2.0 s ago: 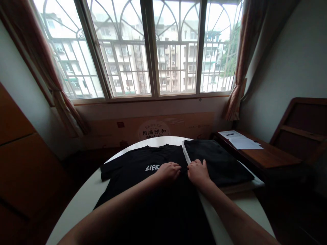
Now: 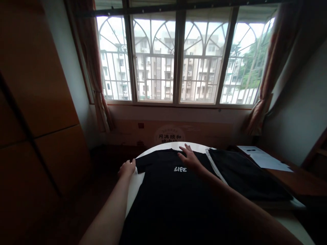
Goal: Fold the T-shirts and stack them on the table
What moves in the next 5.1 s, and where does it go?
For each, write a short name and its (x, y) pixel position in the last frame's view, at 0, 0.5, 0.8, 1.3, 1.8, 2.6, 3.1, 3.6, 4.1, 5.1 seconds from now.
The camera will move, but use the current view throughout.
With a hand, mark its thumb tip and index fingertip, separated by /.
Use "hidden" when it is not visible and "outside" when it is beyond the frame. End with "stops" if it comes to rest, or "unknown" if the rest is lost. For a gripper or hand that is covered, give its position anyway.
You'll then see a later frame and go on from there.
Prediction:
black T-shirt with white and yellow print: (173, 197) (173, 197) (175, 197) (177, 197) (176, 197) (178, 198) (179, 197) (176, 194) (177, 192) (180, 197)
left hand: (133, 160)/(130, 163) (136, 164)/(134, 162) (137, 163)/(137, 162) (154, 155)/(155, 153) unknown
right hand: (178, 154)/(179, 147) (166, 152)/(161, 151) (166, 152)/(161, 152) (169, 153)/(159, 153) (166, 153)/(159, 153) (167, 154)/(169, 147) (170, 153)/(170, 149) (169, 154)/(169, 151) (166, 152)/(166, 149) (210, 213)/(200, 205)

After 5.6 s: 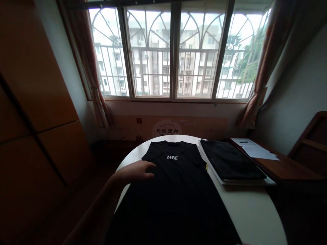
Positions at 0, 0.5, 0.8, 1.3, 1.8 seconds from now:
black T-shirt with white and yellow print: (172, 182) (174, 193) (173, 195) stops
left hand: (151, 176)/(156, 168) outside outside outside outside/(119, 244)

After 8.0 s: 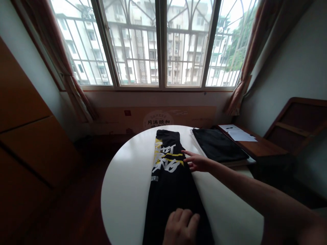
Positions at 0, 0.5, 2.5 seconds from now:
left hand: (194, 223)/(199, 217) (173, 241)/(186, 213) unknown
right hand: (184, 163)/(181, 152) (199, 223)/(187, 210) (160, 133)/(160, 127)

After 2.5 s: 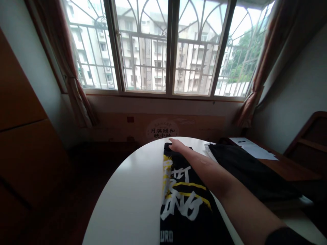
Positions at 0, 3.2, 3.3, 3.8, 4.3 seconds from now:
black T-shirt with white and yellow print: (185, 204) hidden (187, 210) (206, 240) outside
right hand: (169, 147)/(169, 139) (233, 200)/(221, 176) (254, 223)/(239, 195) outside outside

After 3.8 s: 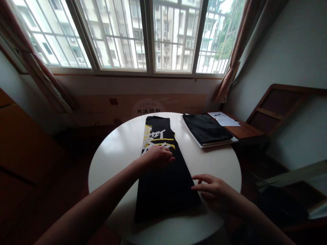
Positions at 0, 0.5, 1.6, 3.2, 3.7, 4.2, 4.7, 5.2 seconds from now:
black T-shirt with white and yellow print: (162, 160) (165, 162) (162, 161) (162, 174) (167, 187) (174, 208) (165, 165) (165, 164)
left hand: (173, 159)/(167, 162) (191, 210)/(189, 180) (126, 224)/(144, 195) unknown
right hand: (204, 193)/(192, 191) (198, 188)/(192, 188) (202, 199)/(194, 198) (194, 221)/(190, 217) unknown

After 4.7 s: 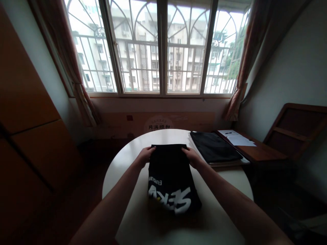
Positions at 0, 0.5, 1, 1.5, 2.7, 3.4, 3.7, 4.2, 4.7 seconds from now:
left hand: (159, 147)/(158, 151) (160, 151)/(157, 152) (155, 172)/(148, 164) (151, 198)/(154, 190) (192, 227)/(199, 206) (167, 162)/(163, 156) (179, 192)/(178, 175) (164, 240)/(179, 214) (151, 211)/(161, 203)
right hand: (180, 149)/(179, 150) (180, 154)/(179, 149) (182, 156)/(181, 149) (182, 155)/(181, 149) (184, 154)/(180, 149) (171, 162)/(174, 155) (173, 161)/(175, 153) (174, 174)/(171, 162) (172, 229)/(165, 201)

